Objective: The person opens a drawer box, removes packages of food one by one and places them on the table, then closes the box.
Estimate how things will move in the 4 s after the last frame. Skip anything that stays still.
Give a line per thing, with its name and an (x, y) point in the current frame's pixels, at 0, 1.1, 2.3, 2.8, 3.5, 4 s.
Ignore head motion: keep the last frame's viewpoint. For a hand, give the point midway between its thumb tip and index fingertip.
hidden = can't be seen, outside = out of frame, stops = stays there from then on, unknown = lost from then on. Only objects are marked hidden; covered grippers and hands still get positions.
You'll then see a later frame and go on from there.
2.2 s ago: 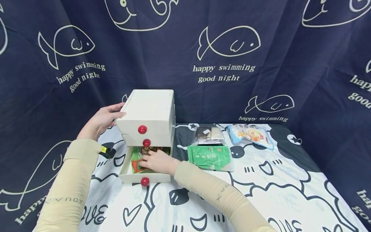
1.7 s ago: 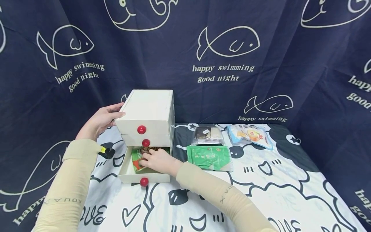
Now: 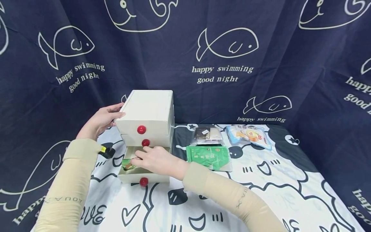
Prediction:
green and red food packet: (137, 164) (148, 155) (179, 139) (195, 135) (214, 133) (230, 133)
right hand: (140, 163) (157, 151) (192, 138) (210, 133) (231, 134) (247, 139)

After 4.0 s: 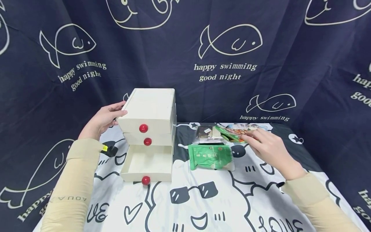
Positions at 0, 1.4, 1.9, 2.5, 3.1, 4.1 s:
green and red food packet: (233, 133) (252, 148) (252, 148) (254, 154) stops
right hand: (250, 138) (264, 150) (265, 151) (263, 161) (262, 164) (265, 165)

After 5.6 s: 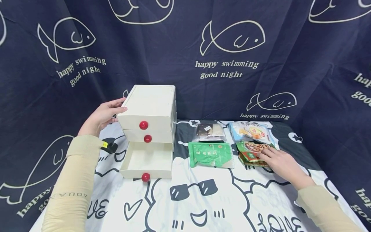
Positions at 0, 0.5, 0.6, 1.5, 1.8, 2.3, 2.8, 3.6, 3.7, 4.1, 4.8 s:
green and red food packet: (255, 151) (254, 150) (252, 150) (230, 156) (224, 162) (215, 173) (213, 180) (212, 185) stops
right hand: (266, 157) (264, 158) (263, 157) (242, 163) (236, 169) (224, 180) (216, 187) (213, 203) (212, 202) (194, 193) (159, 175)

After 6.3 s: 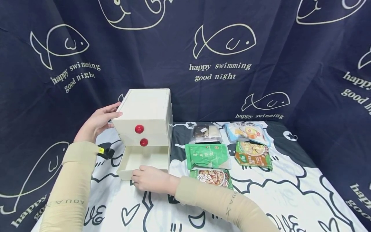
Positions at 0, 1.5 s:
white drawer with red knob: (144, 164) (147, 151)
right hand: (142, 182) (148, 156)

